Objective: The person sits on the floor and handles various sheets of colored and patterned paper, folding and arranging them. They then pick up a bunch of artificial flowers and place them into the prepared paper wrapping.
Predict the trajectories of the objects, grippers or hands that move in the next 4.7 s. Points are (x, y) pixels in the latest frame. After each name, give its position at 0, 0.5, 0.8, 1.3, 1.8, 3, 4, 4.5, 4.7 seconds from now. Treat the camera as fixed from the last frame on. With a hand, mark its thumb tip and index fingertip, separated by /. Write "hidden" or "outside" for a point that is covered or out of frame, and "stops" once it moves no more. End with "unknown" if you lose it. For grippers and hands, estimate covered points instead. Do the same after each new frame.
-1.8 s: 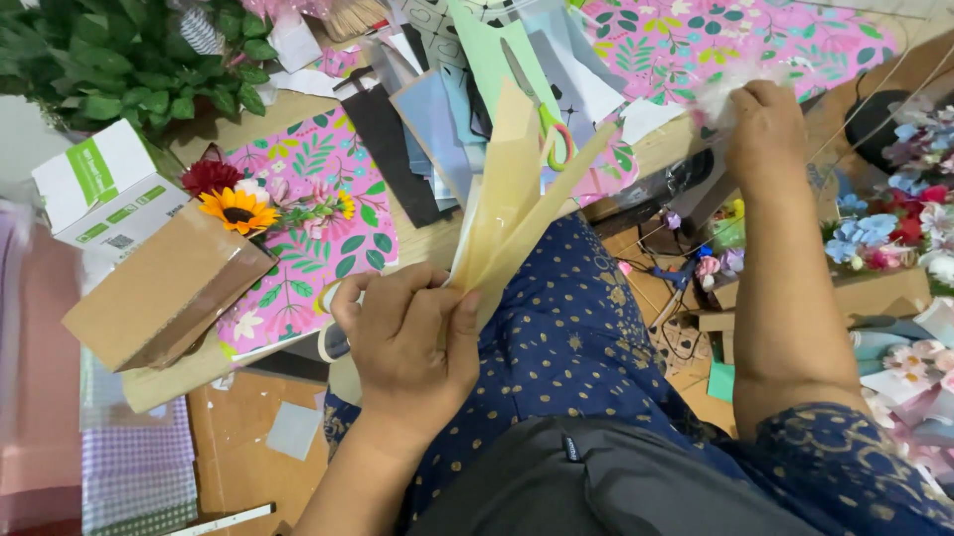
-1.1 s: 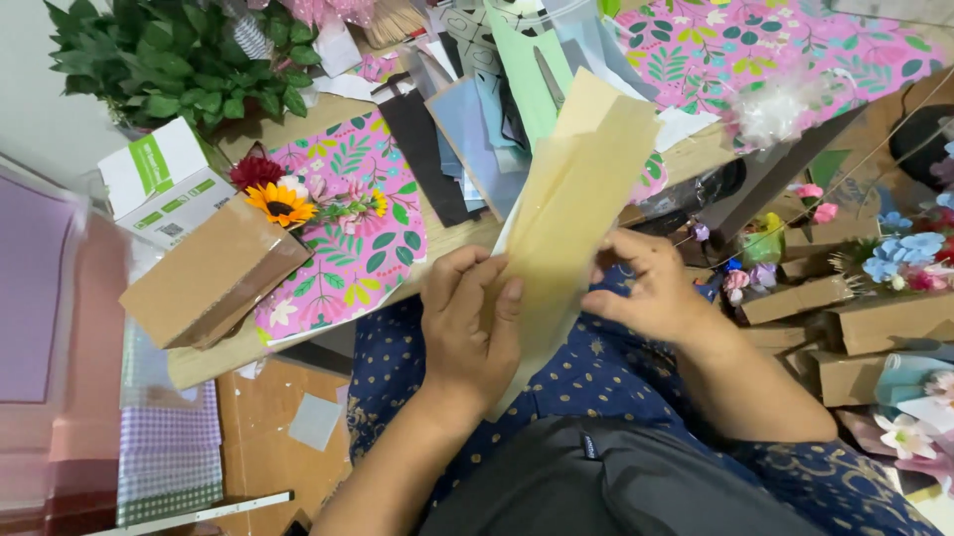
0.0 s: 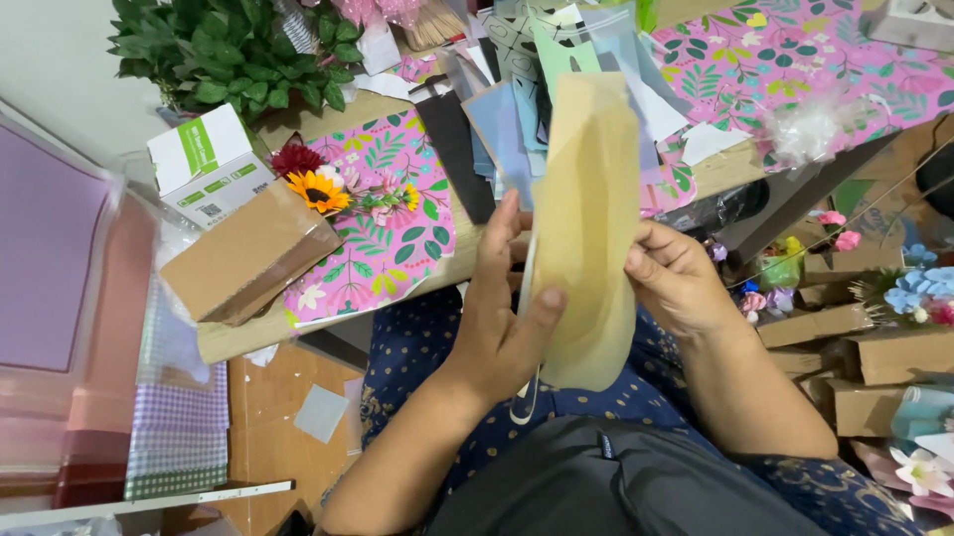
beige paper sheet with clear border: (566, 194) (556, 211) (506, 167) (454, 182) (496, 207) (350, 224) (445, 236) (394, 192) (430, 189)
translucent yellow paper sheet: (589, 238) (607, 225) (636, 222) (674, 221) (670, 209) (653, 175) (534, 247) stops
translucent yellow paper sheet: hidden hidden (541, 249) (500, 271) (530, 252) (417, 292) (469, 294) (452, 258) (473, 261)
white paper sheet with yellow edge: (529, 268) (531, 254) (467, 254) hidden hidden hidden hidden hidden hidden
left hand: (556, 290)/(504, 196) (570, 271)/(518, 199) (499, 250)/(476, 196) (438, 245)/(413, 202) (492, 265)/(517, 244) (323, 261)/(359, 227) (524, 286)/(444, 226) (459, 278)/(393, 223) (491, 286)/(435, 220)
right hand: (624, 248)/(609, 237) (596, 295)/(671, 199) (663, 224)/(724, 160) (701, 209)/(749, 147) (693, 215)/(728, 157) (675, 137)/(750, 87) (531, 264)/(539, 225) (876, 100)/(882, 103) (806, 158)/(805, 126)

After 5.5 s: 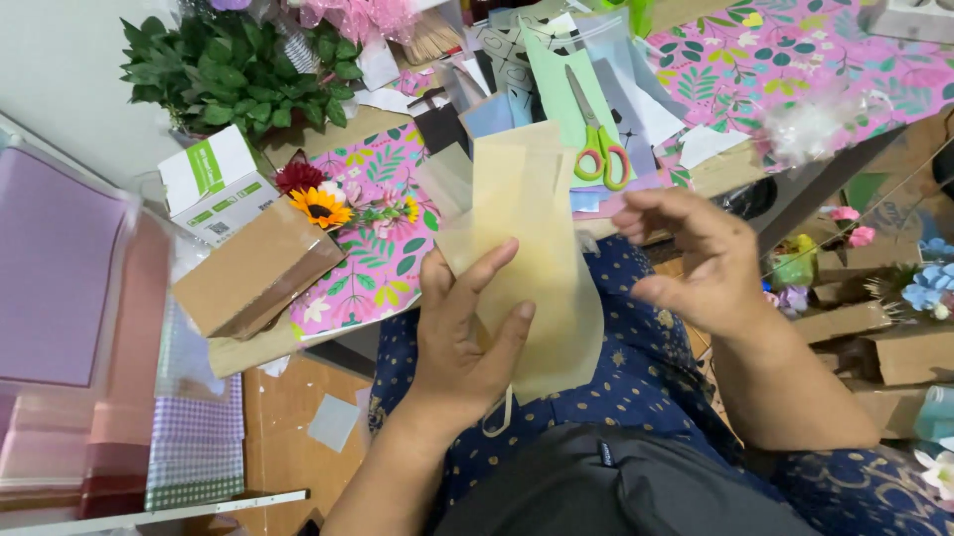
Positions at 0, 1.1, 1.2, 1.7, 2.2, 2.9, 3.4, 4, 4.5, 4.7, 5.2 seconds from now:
beige paper sheet with clear border: (519, 208) (416, 215) (419, 215) (543, 211) (542, 260) (503, 258) (492, 268) (481, 266) (487, 240) (518, 232) (517, 236)
translucent yellow paper sheet: (540, 290) (480, 294) (484, 286) (577, 276) (655, 259) (682, 238) (674, 244) (633, 251) (629, 248) (640, 258) (657, 252)
white paper sheet with yellow edge: hidden hidden hidden (516, 272) (521, 251) (433, 295) (425, 275) hidden hidden hidden hidden
left hand: (523, 302)/(510, 245) (445, 250)/(411, 244) (457, 245)/(415, 227) (545, 303)/(485, 223) (504, 267)/(514, 262) (405, 287)/(411, 282) (412, 271)/(411, 265) (432, 253)/(422, 229) (546, 321)/(483, 271) (530, 284)/(499, 249) (507, 285)/(510, 294)
right hand: (634, 288)/(632, 198) (544, 302)/(564, 270) (511, 367)/(536, 308) (560, 270)/(561, 244) (597, 242)/(588, 234) (734, 209)/(779, 164) (732, 196)/(804, 144) (678, 187)/(705, 145) (671, 190)/(699, 151) (681, 199)/(709, 159) (701, 198)/(743, 153)

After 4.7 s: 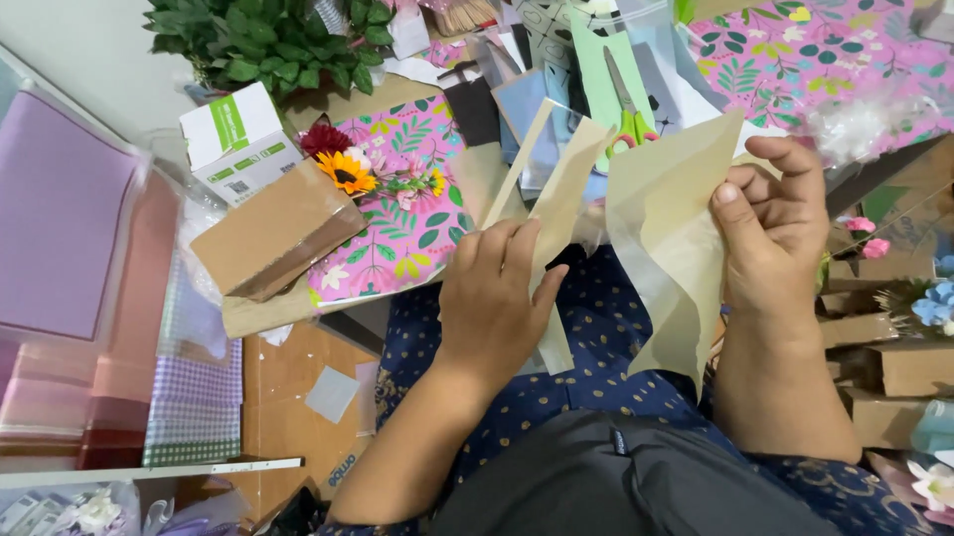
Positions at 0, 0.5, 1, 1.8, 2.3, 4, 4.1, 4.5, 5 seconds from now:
beige paper sheet with clear border: (555, 208) (554, 212) (560, 222) (559, 191) (531, 173) (557, 202) (547, 192) (473, 151) (491, 158)
translucent yellow paper sheet: (674, 246) (690, 241) (700, 236) (670, 209) (623, 180) (649, 210) (644, 202) (585, 188) (591, 193)
white paper sheet with yellow edge: hidden hidden (536, 311) (561, 273) hidden hidden hidden (502, 178) (515, 174)
left hand: (561, 263)/(535, 224) (540, 262)/(542, 271) (527, 266)/(525, 276) (592, 270)/(581, 235) (538, 233)/(560, 216) (551, 255)/(570, 244) (539, 255)/(560, 237) (499, 223)/(503, 203) (517, 227)/(521, 211)
right hand: (725, 187)/(758, 147) (744, 188)/(792, 144) (749, 183)/(802, 140) (721, 192)/(763, 162) (687, 286)/(789, 243) (947, 139)/(939, 168) unknown

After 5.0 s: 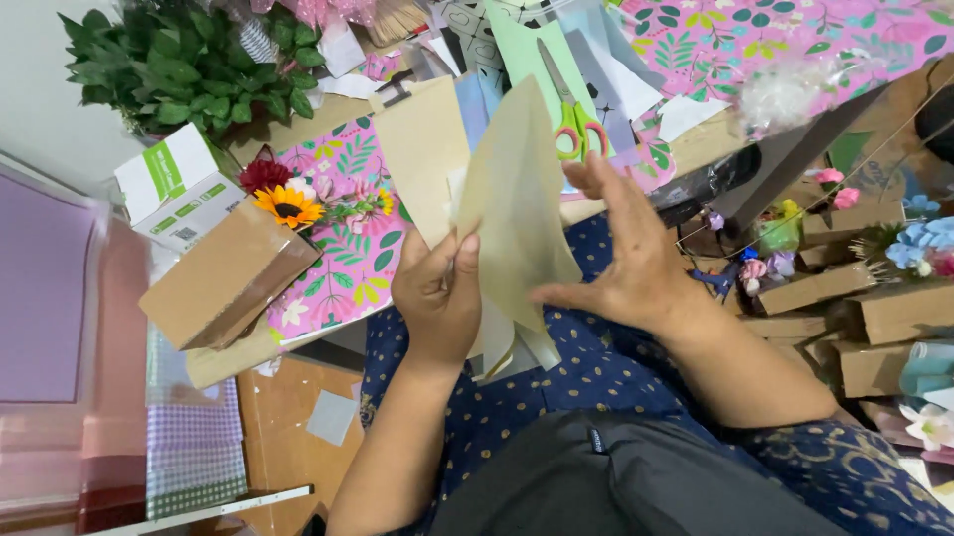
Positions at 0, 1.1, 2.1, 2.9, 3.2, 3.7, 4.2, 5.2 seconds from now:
beige paper sheet with clear border: (429, 179) (382, 248) (415, 245) (437, 236) (455, 242) (459, 237) (455, 232) (358, 223)
translucent yellow paper sheet: (519, 208) (609, 71) (506, 89) (496, 104) stops
white paper sheet with yellow edge: (456, 191) (451, 286) (477, 298) (494, 259) (520, 257) (521, 259) (521, 246) (687, 191)
left hand: (466, 244)/(468, 226) (376, 245)/(378, 217) (429, 260)/(420, 221) (500, 283)/(406, 228) (505, 292)/(449, 232) (504, 298)/(475, 236) (501, 281)/(487, 232) (351, 273)/(356, 254)
right hand: (558, 277)/(590, 153) (711, 91)/(699, 66) (465, 160)/(492, 138) (491, 330)/(483, 230) (509, 290)/(513, 227) (525, 260)/(516, 237) (521, 258)/(515, 261) (730, 137)/(746, 136)

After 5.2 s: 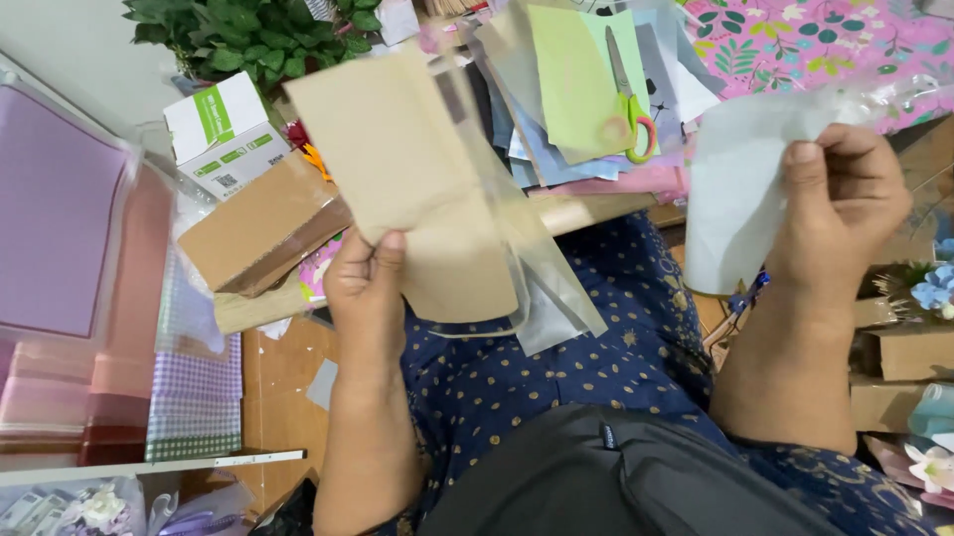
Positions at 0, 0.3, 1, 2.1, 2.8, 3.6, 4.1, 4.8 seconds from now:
beige paper sheet with clear border: (410, 186) (421, 224) (517, 193) (458, 186) (479, 154) (536, 212) (536, 197) (476, 210)
white paper sheet with yellow edge: (738, 194) (704, 213) (585, 260) (540, 260) (543, 255) (594, 266) (569, 229) (525, 221)
left hand: (398, 235)/(403, 217) (447, 251)/(428, 221) (558, 254)/(562, 235) (472, 265)/(497, 237) (499, 239)/(468, 287) (540, 267)/(547, 263) (559, 272)/(568, 279) (488, 248)/(459, 299)
right hand: (792, 143)/(808, 144) (754, 168)/(773, 166) (597, 271)/(653, 235) outside (806, 115)/(811, 114) (630, 297)/(632, 300) (572, 274)/(571, 280) (809, 129)/(820, 138)

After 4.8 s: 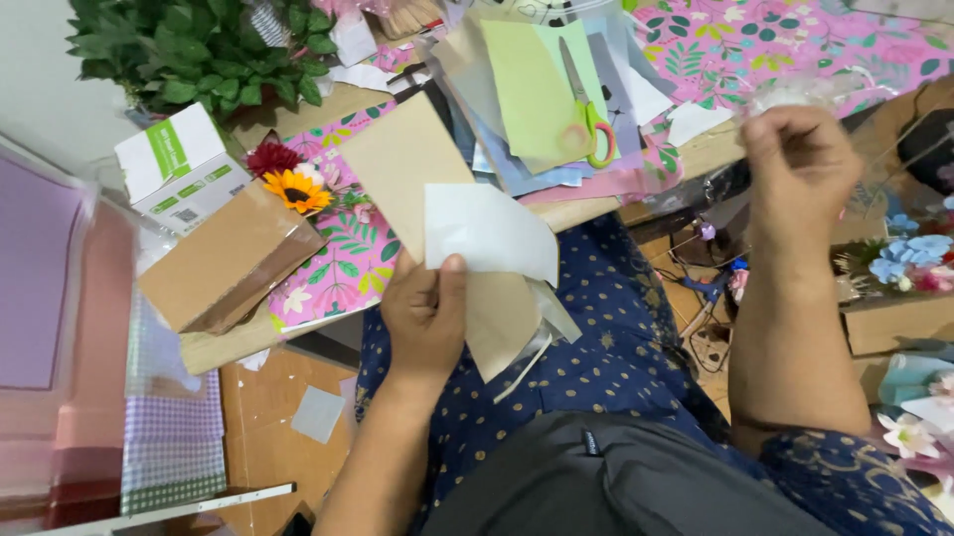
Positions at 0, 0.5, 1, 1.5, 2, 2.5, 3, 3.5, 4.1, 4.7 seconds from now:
beige paper sheet with clear border: (440, 223) (436, 225) (490, 228) (490, 245) (490, 259) (486, 262) (320, 267) (426, 238) (492, 245) (554, 236)
white paper sheet with yellow edge: (489, 231) (490, 224) (549, 239) (555, 263) (625, 243) (676, 150) (499, 173) (513, 164) (557, 163) (557, 163)
left hand: (454, 260)/(430, 314) (440, 256)/(432, 309) (515, 272)/(509, 295) (513, 274)/(510, 291) (490, 270)/(486, 262) (472, 267)/(398, 204) (332, 286)/(181, 263) (448, 274)/(359, 218) (501, 285)/(443, 215) (546, 268)/(552, 224)
right hand: (752, 123)/(763, 130) (743, 128)/(782, 111) (560, 302)/(577, 199) (559, 285)/(550, 222) (626, 220)/(619, 207) (712, 127)/(739, 93) (497, 235)/(466, 206) (526, 214)/(513, 176) (532, 242)/(539, 213) (597, 249)/(624, 197)

